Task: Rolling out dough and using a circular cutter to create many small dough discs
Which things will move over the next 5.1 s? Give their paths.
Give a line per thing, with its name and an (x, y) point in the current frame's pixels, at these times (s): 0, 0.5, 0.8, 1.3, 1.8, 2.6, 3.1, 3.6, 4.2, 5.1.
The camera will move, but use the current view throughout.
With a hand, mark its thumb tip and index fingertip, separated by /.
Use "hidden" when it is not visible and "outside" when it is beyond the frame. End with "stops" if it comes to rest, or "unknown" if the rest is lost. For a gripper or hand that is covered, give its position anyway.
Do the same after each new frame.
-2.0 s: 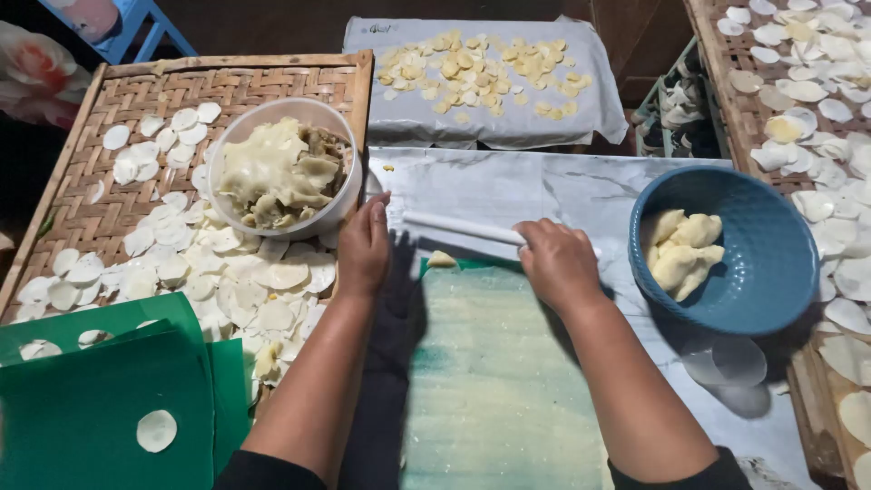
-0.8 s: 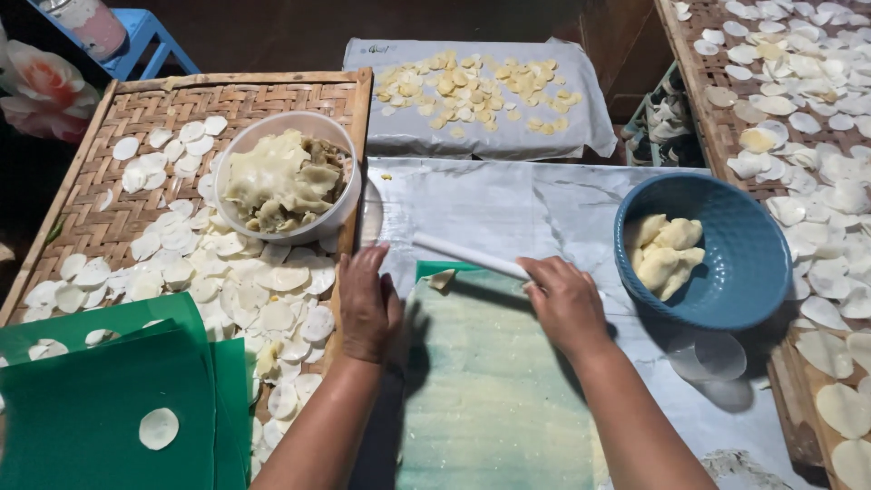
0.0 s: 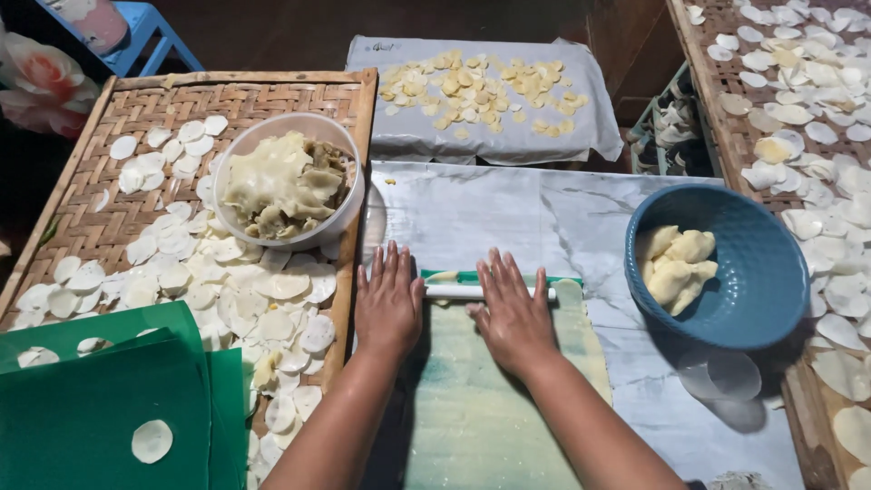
white rolling pin: (471, 293) (458, 274) (466, 283) (466, 300) (466, 296) (472, 315) (469, 283) (466, 288) (468, 331) (503, 450)
left hand: (422, 279)/(405, 252) (407, 242)/(387, 222) (410, 285)/(405, 257) (415, 256)/(397, 229) (424, 242)/(412, 221) (435, 294)/(430, 286) (423, 259)/(419, 243) (421, 259)/(406, 235) (405, 314)/(391, 284) (445, 396)/(426, 352)
right hand: (468, 300)/(479, 264) (476, 277)/(470, 252) (500, 305)/(490, 284) (480, 276)/(492, 245) (473, 273)/(491, 234) (498, 331)/(479, 307) (487, 295)/(470, 269) (470, 284)/(479, 251) (489, 323)/(496, 291) (539, 460)/(525, 410)

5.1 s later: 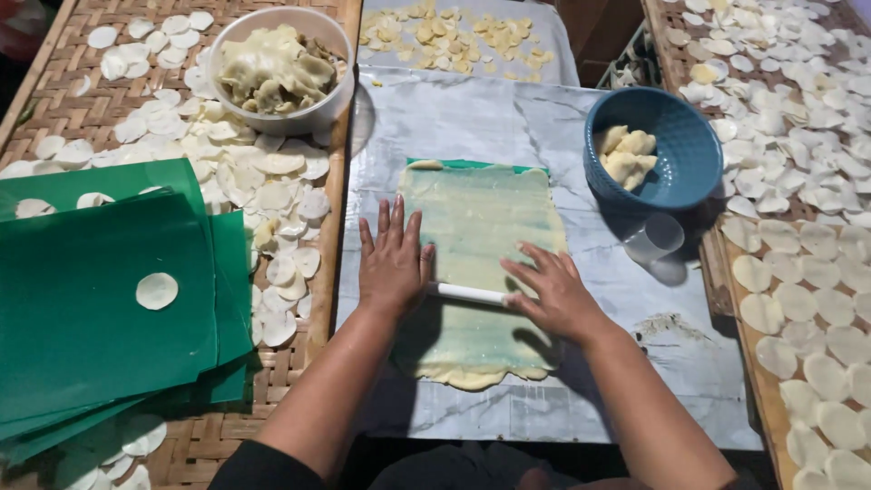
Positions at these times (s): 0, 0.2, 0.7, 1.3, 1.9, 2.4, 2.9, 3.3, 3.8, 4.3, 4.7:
white rolling pin: (479, 295) (478, 302) (470, 353) (505, 286) (497, 275) (560, 256) (502, 259) stops
left hand: (432, 247)/(416, 212) (437, 269)/(420, 232) (405, 363)/(412, 329) (468, 304)/(453, 261) (430, 277)/(426, 245) (370, 300)/(366, 268) (374, 296)/(365, 267) (374, 293)/(366, 267) (373, 292)/(363, 261) (404, 330)/(399, 302) (459, 396)/(464, 369)
right hand: (510, 297)/(499, 261) (491, 290)/(498, 251) (502, 377)/(490, 345) (507, 294)/(522, 256) (548, 292)/(539, 262) (596, 320)/(607, 287) (558, 290)/(548, 262) (645, 163)/(645, 157) (546, 265)/(536, 246) (537, 318)/(538, 314) (556, 366)/(550, 340)

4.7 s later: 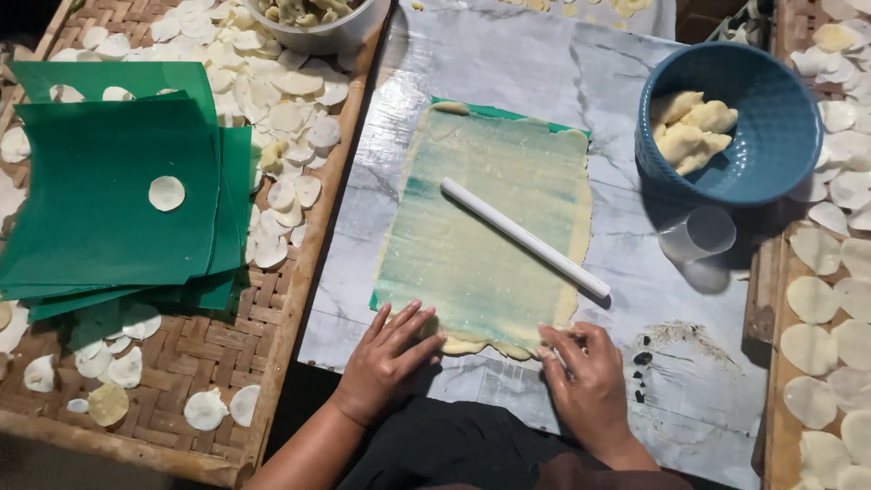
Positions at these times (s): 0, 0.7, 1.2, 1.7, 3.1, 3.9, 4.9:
white rolling pin: (525, 238) (523, 216) (533, 171) (527, 149) (561, 137) (680, 313) (680, 313)
clear plastic cutter cup: (698, 234) (698, 234) (698, 234) (698, 234) (698, 234) (701, 238) (554, 320)
left hand: (434, 357)/(445, 333) (460, 223)/(474, 204) (476, 132)/(456, 106) (476, 134)/(455, 106) (414, 234)/(411, 195) (398, 243)/(385, 200) (401, 242)/(394, 204)
right hand: (543, 355)/(543, 327) (572, 248)/(559, 223) (533, 172)/(562, 132) (530, 155)/(564, 117) (582, 196)/(585, 151) (680, 253)/(747, 220) (546, 350)/(550, 337)

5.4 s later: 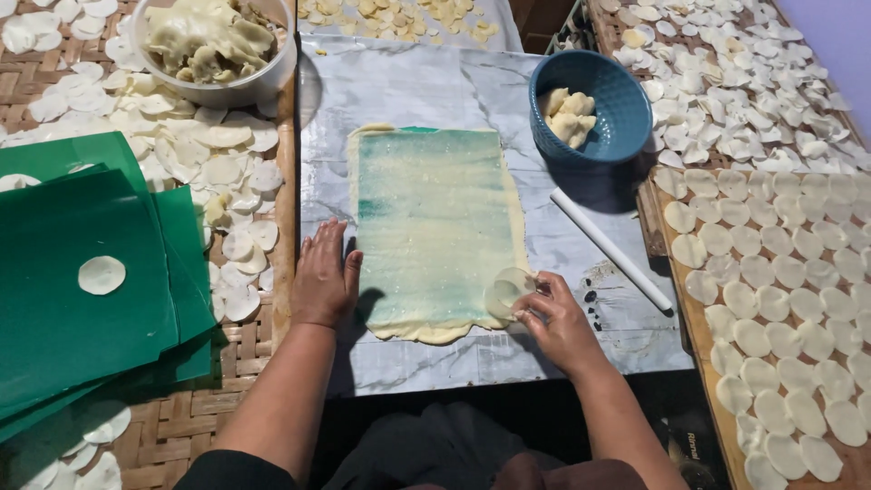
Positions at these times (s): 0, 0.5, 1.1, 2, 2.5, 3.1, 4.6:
clear plastic cutter cup: (510, 294) (504, 289) (496, 291) (504, 254) (499, 258) (508, 230) (499, 182)
right hand: (518, 317)/(518, 313) (506, 269)/(498, 259) (489, 267)/(495, 271) (503, 260)/(505, 228) (482, 250)/(494, 240) (504, 226)/(509, 214) (490, 163)/(499, 164)

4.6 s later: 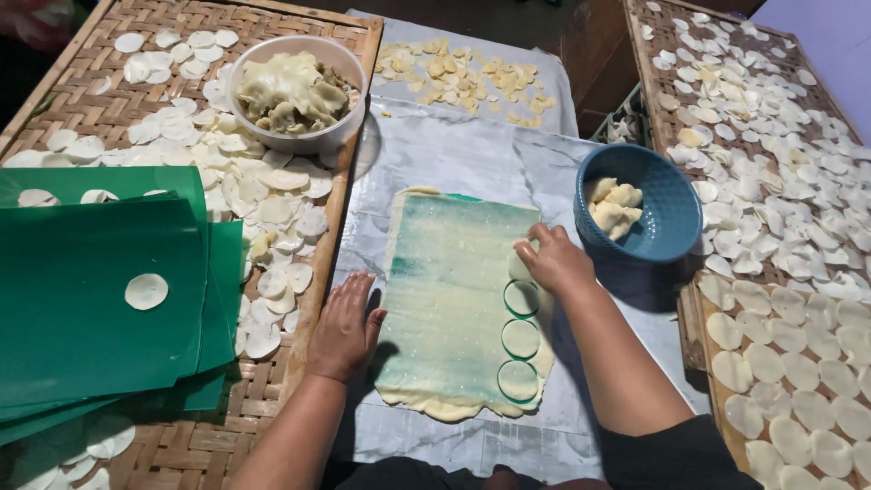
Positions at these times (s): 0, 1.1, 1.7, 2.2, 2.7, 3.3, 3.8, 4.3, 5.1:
clear plastic cutter cup: (528, 259) (529, 222) (523, 228) (516, 307) (497, 392) (483, 378) (471, 374) (490, 329) (481, 332)
right hand: (522, 242)/(530, 241) (524, 204)/(536, 206) (518, 215)/(527, 219) (504, 318)/(500, 299) (485, 405)/(489, 362) (471, 387)/(491, 354) (456, 381)/(470, 359) (480, 325)/(490, 304) (470, 330)/(479, 315)

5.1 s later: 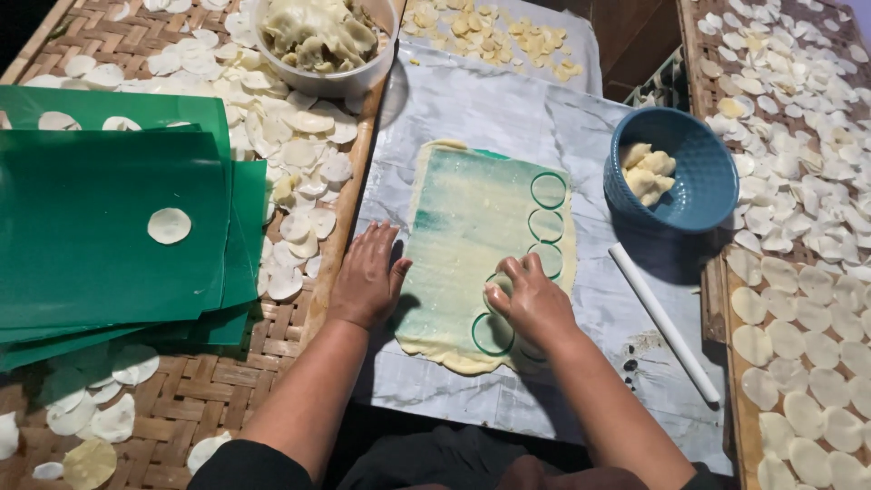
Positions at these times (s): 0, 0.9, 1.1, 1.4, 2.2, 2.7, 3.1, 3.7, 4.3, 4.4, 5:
clear plastic cutter cup: (502, 291) (517, 247) (514, 249) (513, 249) (520, 215) (522, 212) (527, 177) (521, 176) (480, 335) (477, 337) (455, 318)
right hand: (492, 289)/(501, 275) (504, 246)/(512, 233) (504, 248)/(513, 234) (503, 241)/(513, 231) (512, 206)/(521, 200) (516, 200)/(520, 194) (520, 160)/(530, 158) (515, 163)/(525, 157) (476, 343)/(473, 309) (476, 344)/(474, 311) (439, 315)/(457, 298)

